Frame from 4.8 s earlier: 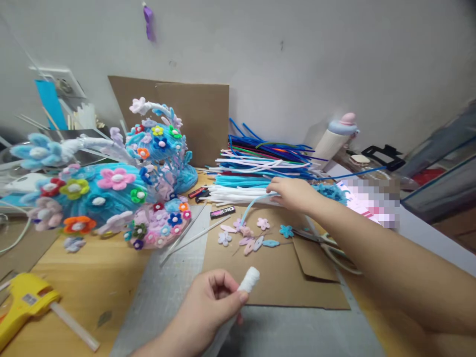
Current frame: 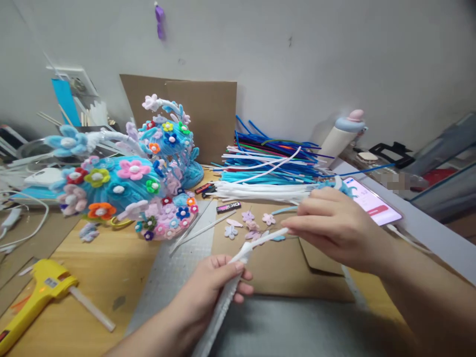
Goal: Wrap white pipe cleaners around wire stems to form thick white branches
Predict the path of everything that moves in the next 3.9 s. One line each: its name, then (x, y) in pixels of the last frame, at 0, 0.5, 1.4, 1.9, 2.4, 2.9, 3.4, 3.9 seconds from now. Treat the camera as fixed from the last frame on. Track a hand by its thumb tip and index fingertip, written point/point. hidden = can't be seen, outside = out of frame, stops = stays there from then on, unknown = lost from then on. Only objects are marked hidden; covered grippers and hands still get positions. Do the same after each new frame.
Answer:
thick white wrapped wire stem: (232, 281) (251, 286) (248, 286) (240, 299) (243, 296) (248, 298) (256, 304) (250, 296)
white pipe cleaner: (274, 235) (278, 270) (249, 273) (253, 275) (336, 267) (331, 254) (321, 256) (326, 256)
left hand: (250, 262)/(245, 272) (264, 289)/(250, 292) (255, 297)/(249, 289) (261, 290)/(259, 294) (263, 290)/(257, 287) (266, 289)/(257, 296) (268, 309)/(255, 306) (260, 294)/(254, 302)
right hand: (295, 225)/(286, 226) (300, 283)/(279, 265) (276, 273)/(258, 273) (272, 268)/(256, 269) (270, 268)/(260, 273) (275, 277)/(267, 282) (271, 285)/(272, 298) (275, 304)/(270, 305)

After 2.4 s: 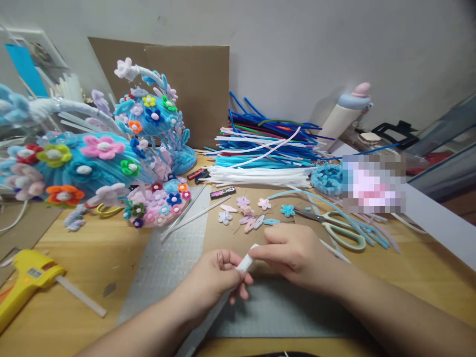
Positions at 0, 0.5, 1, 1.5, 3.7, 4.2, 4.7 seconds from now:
thick white wrapped wire stem: (234, 281) (239, 283) (246, 289) (242, 280) (238, 262) stops
white pipe cleaner: (331, 250) (327, 237) (317, 239) (322, 239) (272, 279) (274, 280) (288, 283)
left hand: (254, 274)/(249, 272) (258, 274)/(248, 280) (259, 294)/(246, 291) (252, 278)/(245, 286) (255, 259)/(241, 266) (256, 260)/(242, 267) (252, 259)/(240, 267)
right hand: (263, 253)/(252, 258) (267, 262)/(259, 266) (263, 269)/(264, 281) (266, 289)/(261, 289) unknown

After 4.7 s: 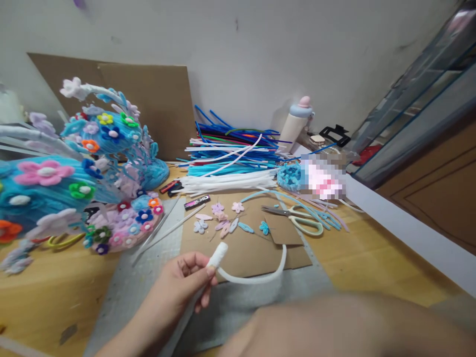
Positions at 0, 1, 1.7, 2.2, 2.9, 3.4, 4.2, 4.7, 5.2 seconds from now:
thick white wrapped wire stem: (208, 272) (212, 274) (210, 277) (209, 285) (214, 286) (220, 302) (204, 284) (220, 301) (217, 297)
white pipe cleaner: (257, 281) (272, 296) (225, 271) (224, 282) (228, 284) (229, 295) (218, 269) (226, 295) (222, 280)
left hand: (222, 265)/(213, 275) (224, 269)/(215, 278) (224, 273)/(215, 284) (224, 279)/(212, 291) (227, 283)/(219, 290) (230, 304)/(224, 310) (217, 278)/(210, 283) (231, 303)/(225, 309) (230, 294)/(226, 301)

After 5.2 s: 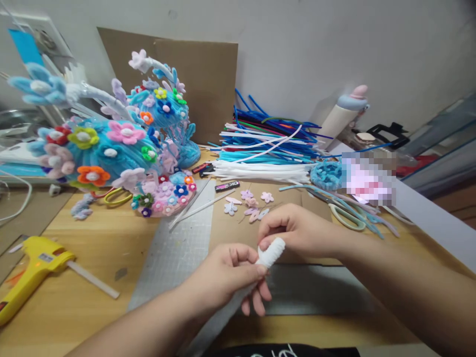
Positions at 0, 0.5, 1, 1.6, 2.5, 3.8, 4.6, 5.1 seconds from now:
thick white wrapped wire stem: (258, 267) (253, 260) (243, 254) (258, 282) (241, 246) (265, 287) (252, 266) (272, 299)
white pipe cleaner: (262, 254) (260, 251) (253, 244) (267, 269) (249, 236) (273, 283) (264, 258) (270, 279)
left hand: (274, 266)/(265, 272) (269, 259)/(264, 273) (258, 251)/(250, 259) (281, 287)/(261, 285) (252, 242)/(248, 258) (270, 290)/(252, 302) (266, 264)/(257, 279) (278, 307)/(260, 319)
right hand: (261, 247)/(264, 252) (262, 251)/(263, 259) (274, 256)/(272, 267) (258, 272)/(260, 263) (256, 242)/(254, 256) (293, 276)/(294, 291) (284, 273)/(284, 289) (265, 268)/(268, 267)

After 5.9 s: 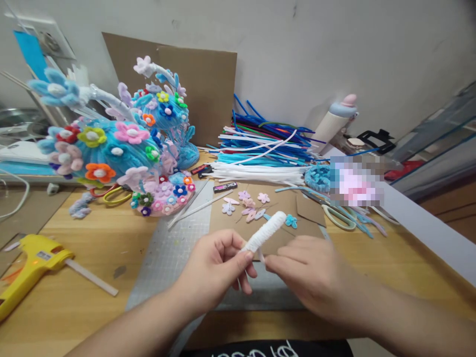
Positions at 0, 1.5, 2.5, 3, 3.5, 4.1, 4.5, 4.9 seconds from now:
thick white wrapped wire stem: (245, 253) (253, 257) (222, 225) (232, 230) (232, 231) (238, 243) (241, 242) (244, 249)
white pipe cleaner: (259, 250) (258, 250) (228, 209) (238, 217) (238, 218) (247, 228) (251, 228) (256, 234)
left hand: (260, 253)/(249, 259) (260, 261)/(257, 272) (236, 219)/(231, 226) (243, 226)/(238, 231) (244, 227)/(241, 235) (251, 234)/(249, 252) (253, 237)/(253, 255) (255, 239)/(258, 250)
right hand: (283, 267)/(276, 280) (270, 263)/(271, 270) (242, 237)/(240, 239) (244, 225)/(241, 230) (240, 232)/(244, 242) (248, 239)/(236, 229) (256, 246)/(242, 230) (251, 253)/(248, 238)

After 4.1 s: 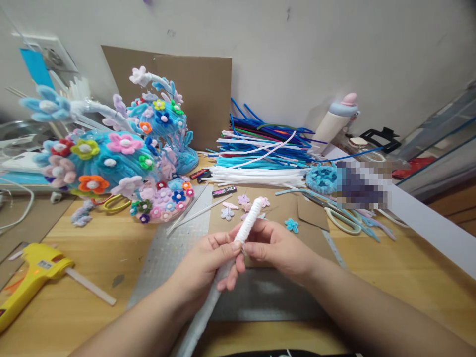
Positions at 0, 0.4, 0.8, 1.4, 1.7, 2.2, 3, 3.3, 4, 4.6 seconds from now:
thick white wrapped wire stem: (233, 253) (236, 252) (240, 258) (241, 262) (241, 262) (235, 253) (229, 253) (229, 254) (237, 261) (238, 263)
white pipe cleaner: (242, 237) (246, 237) (252, 242) (254, 244) (254, 244) (245, 235) (240, 235) (240, 237) (249, 246) (249, 247)
white pipe cleaner: hidden hidden hidden hidden hidden hidden hidden (241, 126) (275, 223) (333, 193)
left hand: (246, 243)/(245, 262) (248, 246)/(248, 266) (250, 249)/(254, 260) (253, 253)/(251, 276) (252, 253)/(254, 273) (246, 247)/(244, 262) (243, 244)/(244, 255) (244, 245)/(244, 255) (254, 257)/(251, 268) (252, 262)/(250, 270)
right hand: (242, 249)/(231, 238) (251, 257)/(237, 239) (247, 263)/(244, 247) (248, 256)/(244, 253) (247, 255)/(244, 252) (259, 196)/(253, 198) (247, 167)/(248, 165) (254, 133)/(247, 133) (283, 223)/(262, 231) (278, 226)/(261, 229)

